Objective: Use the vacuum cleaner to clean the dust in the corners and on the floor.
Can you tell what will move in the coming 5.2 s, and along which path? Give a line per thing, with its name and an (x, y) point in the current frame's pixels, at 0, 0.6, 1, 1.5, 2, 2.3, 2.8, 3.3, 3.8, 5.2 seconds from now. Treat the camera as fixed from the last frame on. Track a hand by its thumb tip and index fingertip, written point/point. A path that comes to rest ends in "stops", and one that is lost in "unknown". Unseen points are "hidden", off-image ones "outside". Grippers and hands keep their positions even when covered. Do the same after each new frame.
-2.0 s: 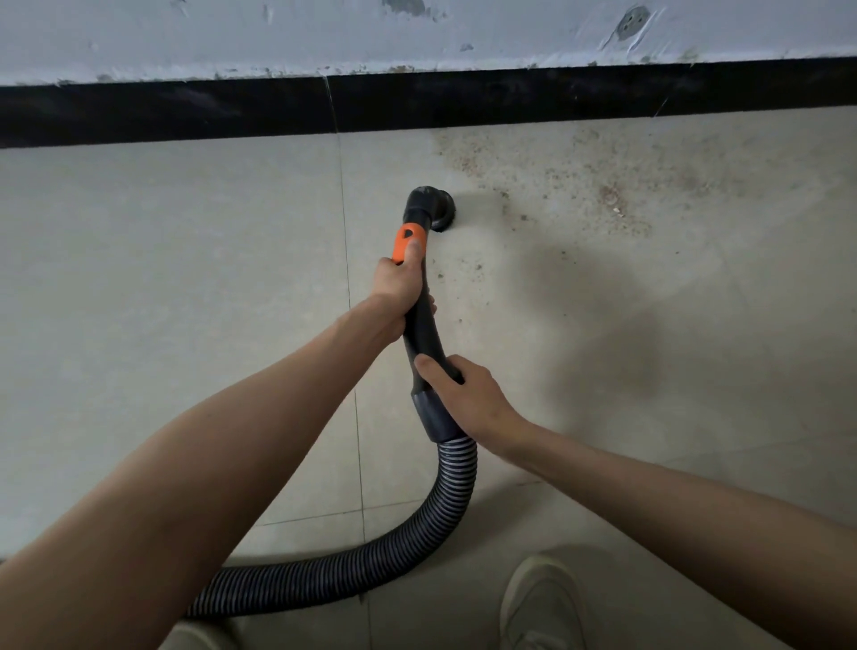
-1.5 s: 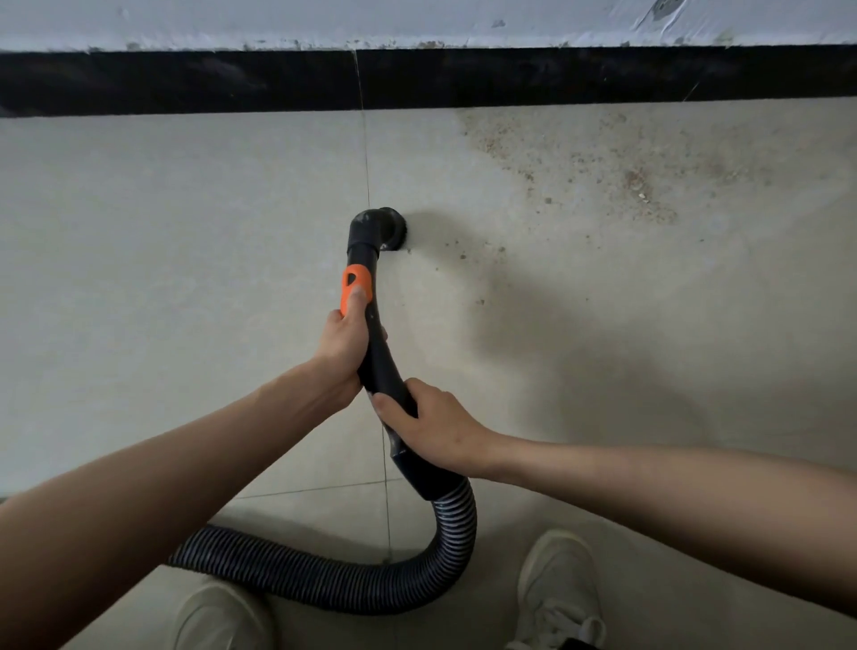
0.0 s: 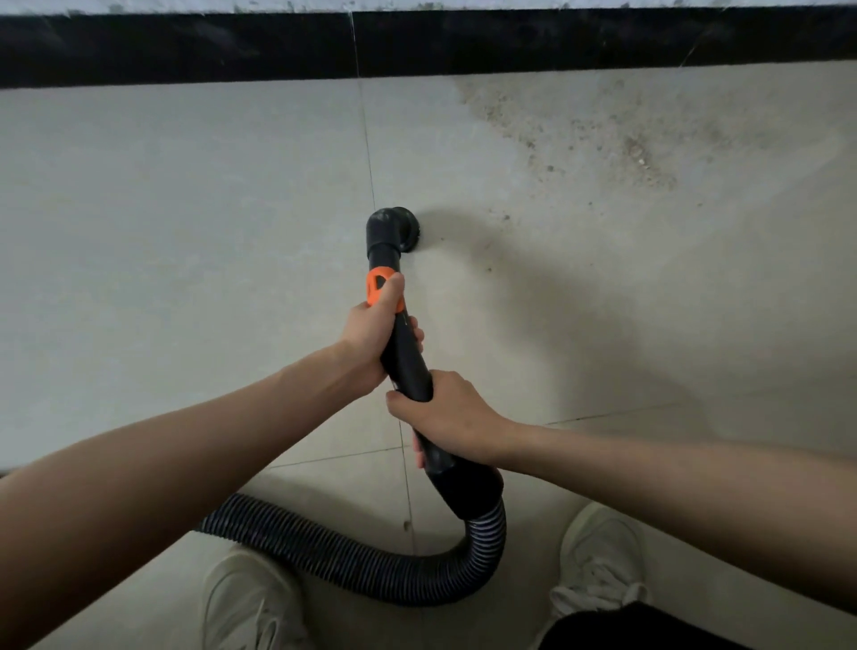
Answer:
black vacuum hose wand with orange collar: (402, 355) (494, 292) (416, 309) (370, 373) (433, 393) (436, 358) (517, 335) (499, 401) (435, 451) (501, 259)
left hand: (406, 280)/(407, 307) (524, 227)/(512, 252) (431, 239)/(424, 263) (364, 294)/(370, 323) (442, 311)/(440, 338) (448, 283)/(447, 314) (551, 262)/(541, 293) (521, 319)/(517, 349) (447, 364)/(446, 393) (535, 195)/(526, 221)
right hand: (389, 397)/(407, 424) (467, 316)/(474, 336) (398, 340)/(414, 366) (354, 393)/(384, 441) (428, 401)/(429, 440) (433, 361)/(430, 412) (524, 329)/(493, 371) (499, 395)/(473, 445) (433, 448)/(419, 533) (487, 277)/(477, 310)

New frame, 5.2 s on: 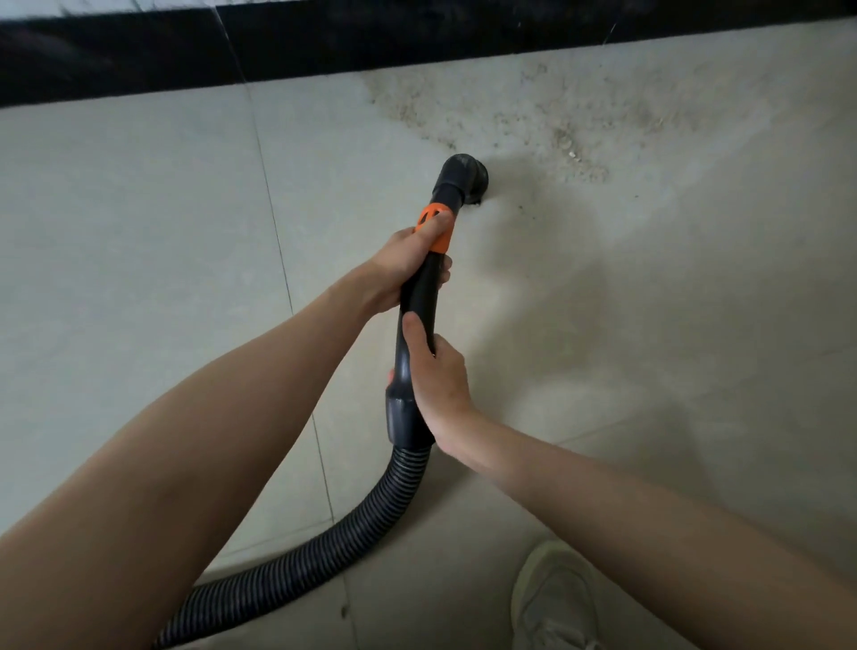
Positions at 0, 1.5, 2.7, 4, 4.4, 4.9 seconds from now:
black vacuum hose wand with orange collar: (420, 292) (328, 170) (274, 190) (393, 198) (425, 173) (379, 222)
left hand: (450, 215)/(446, 243) (341, 84)/(340, 132) (262, 121)/(263, 157) (394, 132)/(388, 164) (438, 103)/(426, 137) (385, 156)/(381, 184)
right hand: (405, 316)/(399, 355) (320, 205)/(334, 233) (273, 229)/(290, 259) (386, 235)/(397, 266) (413, 199)/(419, 235) (377, 262)/(388, 292)

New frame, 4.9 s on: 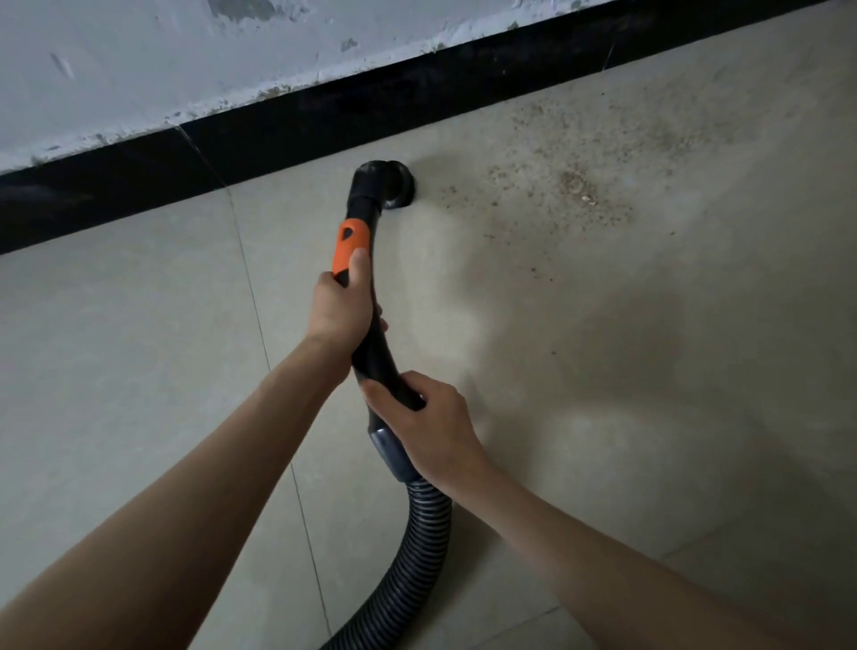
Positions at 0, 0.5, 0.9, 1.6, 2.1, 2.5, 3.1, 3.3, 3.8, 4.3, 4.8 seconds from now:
black vacuum hose wand with orange collar: (364, 327) (446, 292) (375, 347) (492, 328) (445, 438) (483, 355) (477, 489) (494, 463) (498, 351) (441, 413) (494, 511)
left hand: (362, 251)/(365, 278) (462, 214)/(449, 245) (371, 262)/(371, 294) (511, 246)/(479, 274) (447, 352)/(440, 378) (503, 273)/(485, 308) (491, 403)/(475, 423) (515, 383)/(498, 405) (526, 279)/(501, 302) (488, 393)/(452, 388) (544, 528)/(498, 508)
right hand: (365, 380)/(383, 410) (428, 334)/(444, 377) (362, 399)/(383, 430) (481, 368)/(484, 413) (446, 500)/(465, 546) (478, 399)/(484, 446) (470, 572)/(483, 603) (485, 530)/(496, 571) (485, 401)/(487, 439) (533, 305)/(506, 338) (557, 400)/(541, 413)

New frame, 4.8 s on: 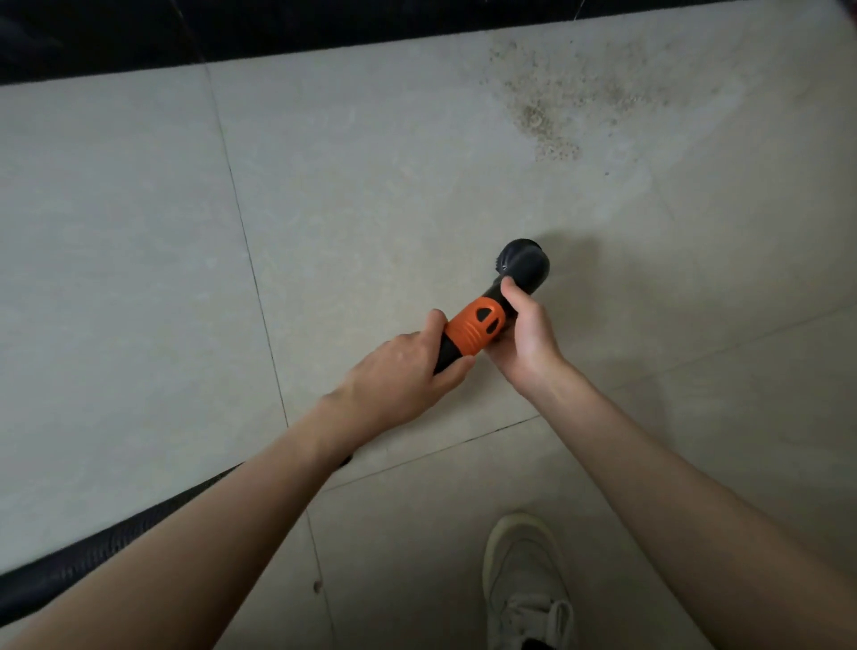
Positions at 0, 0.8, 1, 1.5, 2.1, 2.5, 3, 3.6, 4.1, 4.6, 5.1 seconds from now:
black vacuum hose wand with orange collar: (435, 355) (460, 309) (496, 283) (546, 242) (436, 227) outside hidden hidden hidden hidden hidden
left hand: (471, 355)/(439, 342) (501, 308)/(468, 297) (536, 281)/(504, 269) (587, 238)/(556, 227) (477, 212)/(451, 217) outside unknown
right hand: (494, 279)/(481, 293) (522, 239)/(501, 255) (556, 216)/(532, 234) (606, 182)/(585, 200) (512, 199)/(488, 219) (190, 76)/(194, 89) unknown

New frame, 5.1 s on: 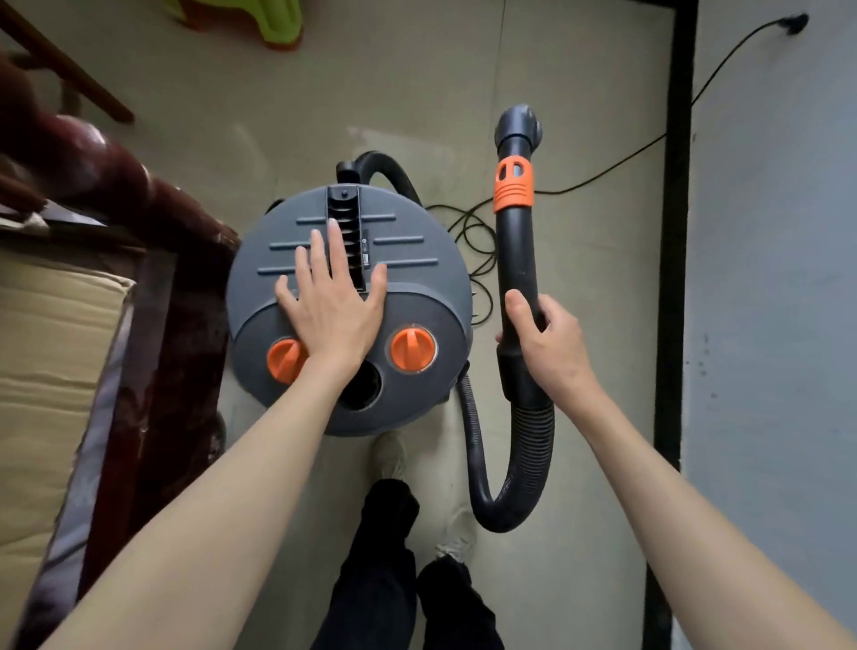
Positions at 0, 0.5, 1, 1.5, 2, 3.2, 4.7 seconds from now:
black vacuum hose wand with orange collar: (517, 257) (520, 300) (525, 454) (586, 649) outside outside hidden
grey vacuum canister with orange knobs: (351, 311) (351, 353) (362, 492) (403, 625) outside (368, 435) (368, 435)
left hand: (373, 267)/(325, 225) (359, 311)/(310, 275) (371, 453)/(313, 419) (418, 587)/(366, 544) outside/(364, 611) outside unknown
right hand: (508, 288)/(513, 324) (514, 334)/(524, 365) (523, 492)/(535, 518) outside outside outside unknown

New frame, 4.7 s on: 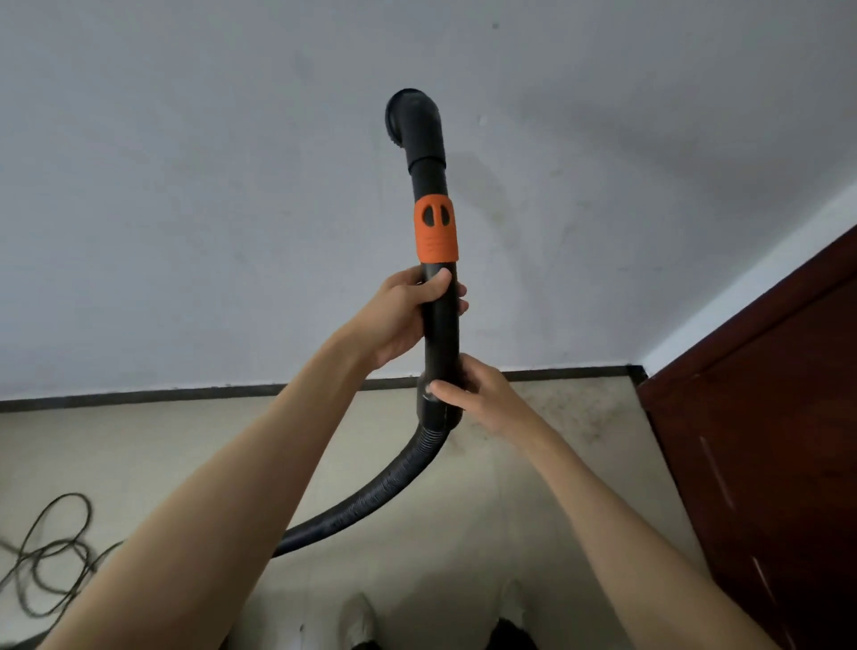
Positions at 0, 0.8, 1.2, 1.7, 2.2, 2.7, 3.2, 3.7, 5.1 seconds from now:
black vacuum hose wand with orange collar: (439, 275) (434, 407) (418, 447) (417, 445) (421, 450) (445, 448) (469, 445) (468, 444) (468, 452)
left hand: (451, 278)/(460, 282) (440, 394)/(437, 398) (413, 427)/(416, 433) (409, 424)/(413, 433) (416, 431)/(416, 436) (441, 426)/(438, 433) (467, 422)/(461, 428) (467, 419)/(465, 427) (467, 427)/(465, 435)
right hand: (428, 385)/(429, 376) (436, 460)/(445, 452) (430, 470)/(434, 468) (430, 463)/(434, 458) (431, 469)/(441, 469) (452, 467)/(459, 469) (473, 464)/(478, 469) (468, 461)/(475, 468) (467, 470)/(474, 477)

